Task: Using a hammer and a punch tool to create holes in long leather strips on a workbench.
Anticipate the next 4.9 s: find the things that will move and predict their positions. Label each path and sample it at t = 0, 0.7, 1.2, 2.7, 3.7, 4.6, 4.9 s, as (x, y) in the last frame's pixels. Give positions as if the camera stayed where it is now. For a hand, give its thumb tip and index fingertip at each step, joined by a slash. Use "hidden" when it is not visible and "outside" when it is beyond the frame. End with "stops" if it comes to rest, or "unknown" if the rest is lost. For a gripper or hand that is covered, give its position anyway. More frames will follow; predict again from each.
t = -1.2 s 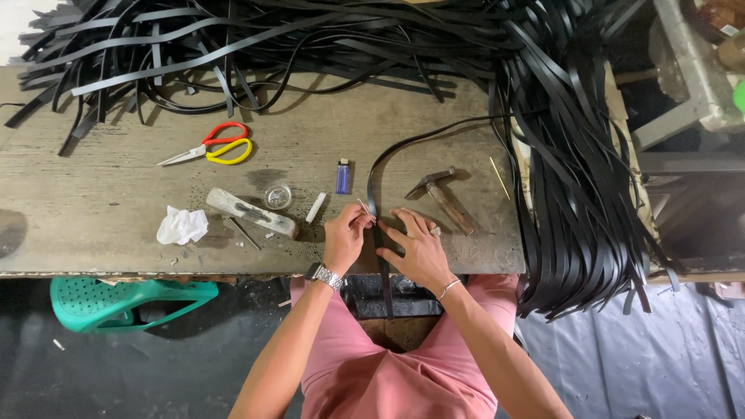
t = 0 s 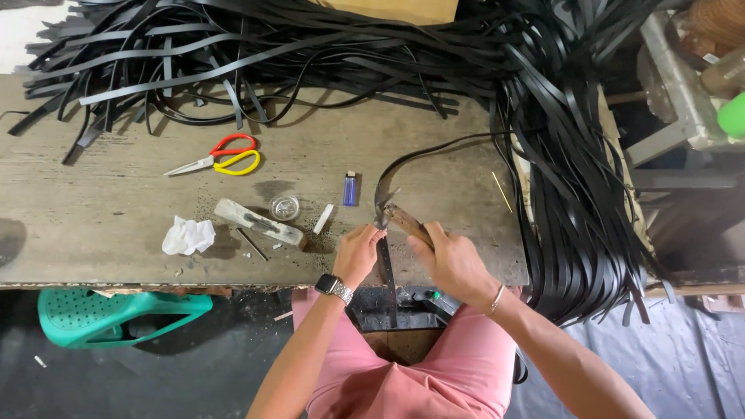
wooden-handled hammer: (411, 225) (445, 202) (443, 199) (443, 199) (433, 202) (443, 206) (442, 206)
silver metal hole punch: (381, 227) (382, 226) (359, 211) (373, 214) (381, 220) stops
left hand: (380, 231)/(386, 232) (386, 234)/(385, 234) (359, 213)/(365, 216) (378, 219)/(378, 222) (381, 226)/(380, 228) stops
right hand: (408, 244)/(426, 240) (446, 217)/(452, 202) (382, 245)/(386, 226) (385, 247)/(386, 229) (429, 212)/(437, 211) (442, 216)/(450, 203) (380, 252)/(388, 229)

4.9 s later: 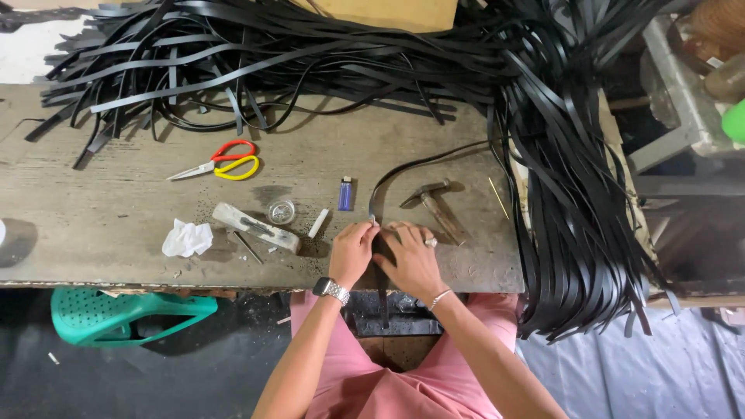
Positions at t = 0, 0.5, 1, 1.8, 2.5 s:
silver metal hole punch: (372, 221) (351, 234) (358, 246) (379, 263) (379, 263)
long black leather strip: (378, 185) (384, 189) (384, 197) (478, 262) (388, 320)
left hand: (377, 230)/(375, 231) (357, 241)/(353, 244) (357, 254)/(353, 250) (489, 326)/(471, 312) (425, 340)/(399, 319)
right hand: (373, 256)/(382, 233) (391, 247)/(391, 236) (374, 265)/(384, 261) (625, 378)/(622, 386) outside

